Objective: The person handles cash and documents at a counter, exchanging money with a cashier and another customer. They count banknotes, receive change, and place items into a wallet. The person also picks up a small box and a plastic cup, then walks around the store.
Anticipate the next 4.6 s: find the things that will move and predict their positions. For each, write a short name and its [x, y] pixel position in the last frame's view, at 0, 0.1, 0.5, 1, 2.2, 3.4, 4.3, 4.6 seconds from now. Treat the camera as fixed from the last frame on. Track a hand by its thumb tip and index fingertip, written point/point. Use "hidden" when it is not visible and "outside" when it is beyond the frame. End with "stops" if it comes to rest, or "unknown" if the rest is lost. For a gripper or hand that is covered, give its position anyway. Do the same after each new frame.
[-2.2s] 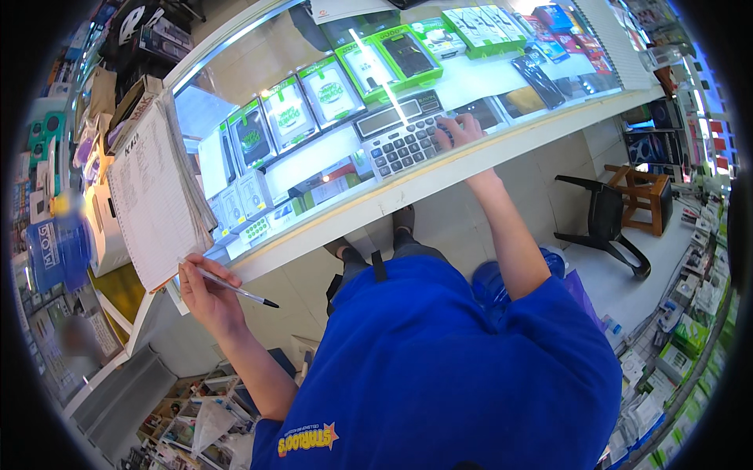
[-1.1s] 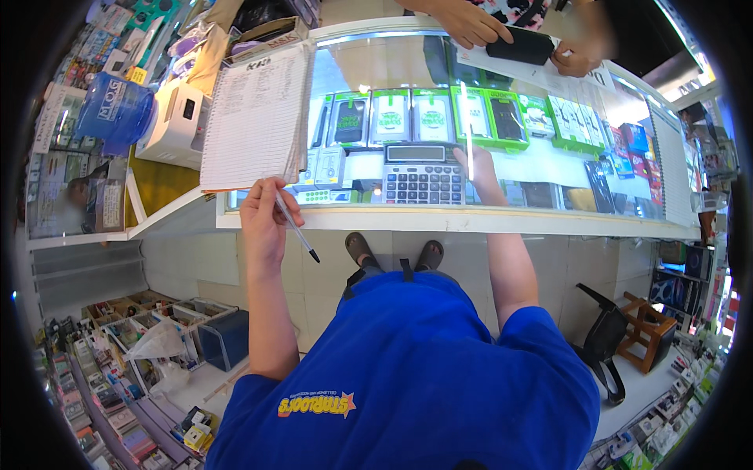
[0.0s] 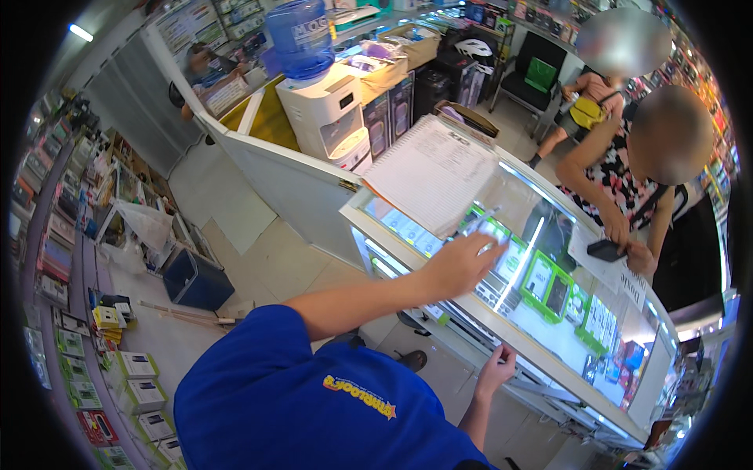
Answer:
left hand: [485, 264]/[502, 247] [445, 287]/[459, 276] [300, 303]/[301, 299] [242, 319]/[243, 323] [203, 215]/[204, 220] [209, 194]/[210, 199] stops
right hand: [501, 345]/[500, 348] [484, 344]/[484, 347] [373, 312]/[380, 311] [343, 273]/[348, 277] [199, 143]/[201, 143] [209, 109]/[211, 113] stops

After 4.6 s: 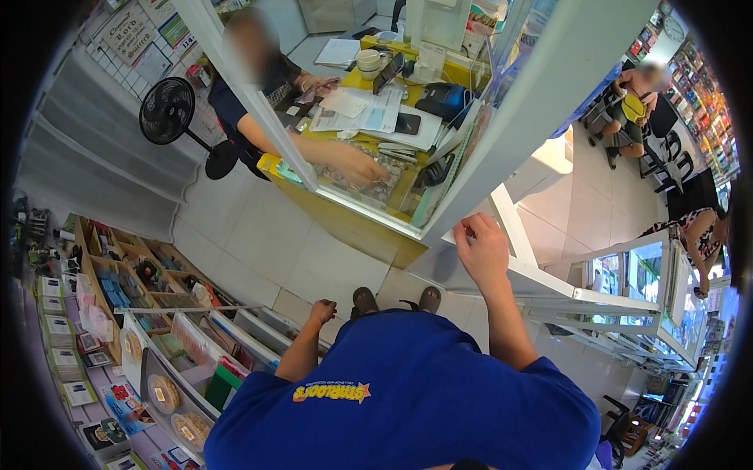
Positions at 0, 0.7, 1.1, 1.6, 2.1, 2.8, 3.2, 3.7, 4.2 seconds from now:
bunch of purple banknotes: hidden [310, 72] [259, 192] [273, 207] [294, 219] [527, 330] [610, 367] [643, 411] [654, 421]
left hand: [335, 302]/[334, 305] [277, 227]/[291, 220] [245, 184]/[261, 166] [262, 189]/[271, 177] [278, 206]/[309, 191] [496, 307]/[508, 308] [588, 347]/[589, 355] [639, 399]/[640, 402] [645, 417]/[649, 417]
right hand: [457, 224]/[464, 230] [458, 224]/[464, 229] [398, 266]/[401, 269] [283, 196]/[289, 204] [308, 214]/[311, 225] [508, 325]/[512, 316] [586, 371]/[590, 366] [614, 433]/[612, 429] [646, 416]/[641, 415]

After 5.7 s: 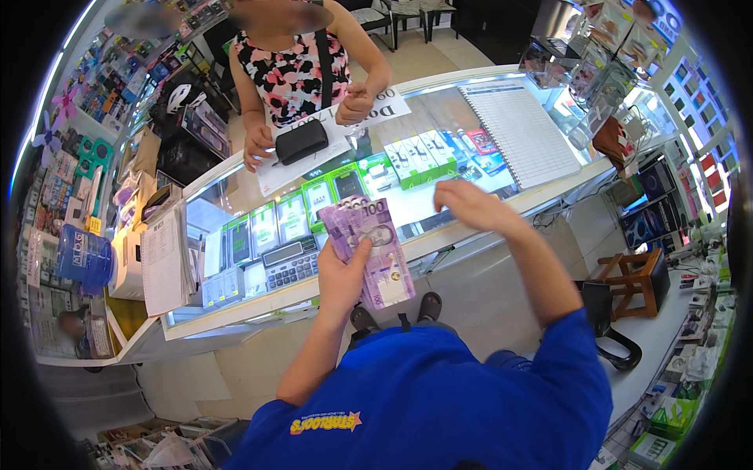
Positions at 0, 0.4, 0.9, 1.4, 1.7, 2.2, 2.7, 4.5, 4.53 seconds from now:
ballpoint pen: hidden hidden [198, 262] [198, 262] [198, 262] [198, 262] [197, 238] [331, 269] [331, 270]
bunch of purple banknotes: [368, 249] [338, 233] [325, 156] [294, 148] [290, 145] [296, 139] stops
left hand: [369, 241]/[363, 230] [334, 227]/[328, 215] [323, 244]/[327, 232] [332, 249]/[334, 236] [331, 249]/[332, 236] [262, 252]/[253, 240] [208, 249]/[207, 241] [325, 268]/[339, 275] [325, 267]/[339, 274]
right hand: [432, 200]/[433, 204] [392, 207]/[384, 198] [327, 146]/[328, 140] [294, 147]/[298, 138] [290, 140]/[294, 130] [396, 197]/[407, 202] [394, 209]/[402, 212] stops

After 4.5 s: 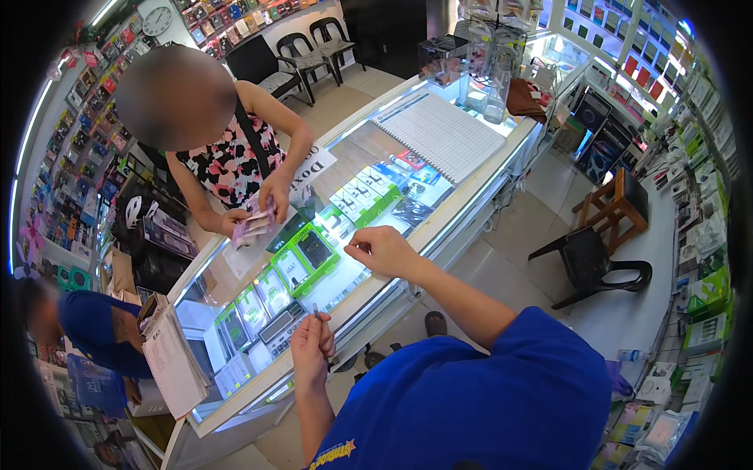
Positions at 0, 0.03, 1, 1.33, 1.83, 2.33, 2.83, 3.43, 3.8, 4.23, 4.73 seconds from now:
ballpoint pen: [318, 316] [318, 316] [308, 324] [310, 323] [312, 323] [331, 307] [404, 132] [394, 141] stops
spiral logbook with printed table: [441, 135] [441, 135] [436, 104] [447, 100] [439, 173] [435, 180] stops
right hand: [350, 250]/[358, 250] [352, 247]/[358, 247] [480, 108]/[481, 100] [505, 96]/[501, 92] [478, 152]/[479, 148] [399, 274]/[398, 272] [381, 145]/[382, 150] [379, 148]/[392, 148] stops

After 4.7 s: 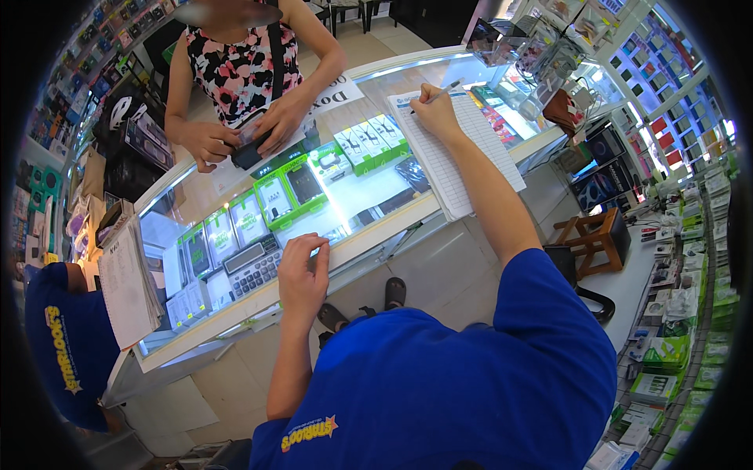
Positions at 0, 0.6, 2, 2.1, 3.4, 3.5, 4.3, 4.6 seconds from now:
ballpoint pen: [434, 99] [503, 132] [483, 106] [440, 149] hidden hidden hidden hidden
spiral logbook with printed table: [458, 153] [452, 148] [467, 96] stops
left hand: [325, 247]/[324, 243] [328, 250]/[325, 248] [327, 246]/[324, 243] [328, 245]/[324, 240] [117, 221]/[117, 213] [116, 220]/[115, 215] [263, 305]/[264, 289] [443, 193]/[435, 175]
right hand: [412, 101]/[428, 106] [503, 130]/[507, 137] [484, 116]/[488, 119] [433, 153]/[437, 154] [356, 203]/[369, 209] [356, 202]/[367, 208] [495, 158]/[499, 166] [554, 120]/[558, 119]

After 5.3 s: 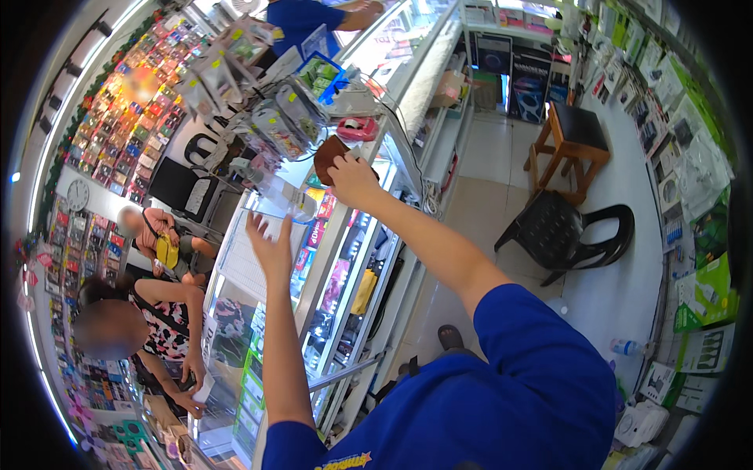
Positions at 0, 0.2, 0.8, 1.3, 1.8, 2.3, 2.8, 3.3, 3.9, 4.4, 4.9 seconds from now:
brown cloth: [331, 159] [329, 166] [325, 180] [336, 161] [328, 178] [326, 177] [326, 177] [326, 177] [326, 177] [326, 177] hidden
clear spray bottle: [282, 195] [279, 191] [249, 381] [236, 399] [238, 377] [224, 349] [224, 349] [224, 349] hidden hidden hidden
blue phone with yellow price label: [309, 319] [309, 319] [309, 319] [309, 319] [309, 319] [309, 319] [323, 332] [338, 345] [466, 178] [488, 148] [479, 109]
left hand: [290, 220]/[253, 213] [302, 191]/[278, 191] [280, 370]/[263, 363] [263, 381]/[244, 378] [263, 362]/[242, 364] [306, 363]/[290, 366] [318, 319]/[303, 321] [349, 342]/[327, 335] [434, 181]/[490, 179] [461, 139]/[497, 151] [462, 104]/[486, 109]
right hand: [334, 190]/[336, 177] [339, 191]/[336, 179] [334, 195]/[333, 179] [335, 179]/[333, 159] [331, 192]/[328, 177] [341, 211]/[333, 201] [382, 308]/[391, 302] [424, 292]/[432, 293] [490, 137]/[452, 146] [506, 126]/[495, 128] [494, 103]/[497, 101]

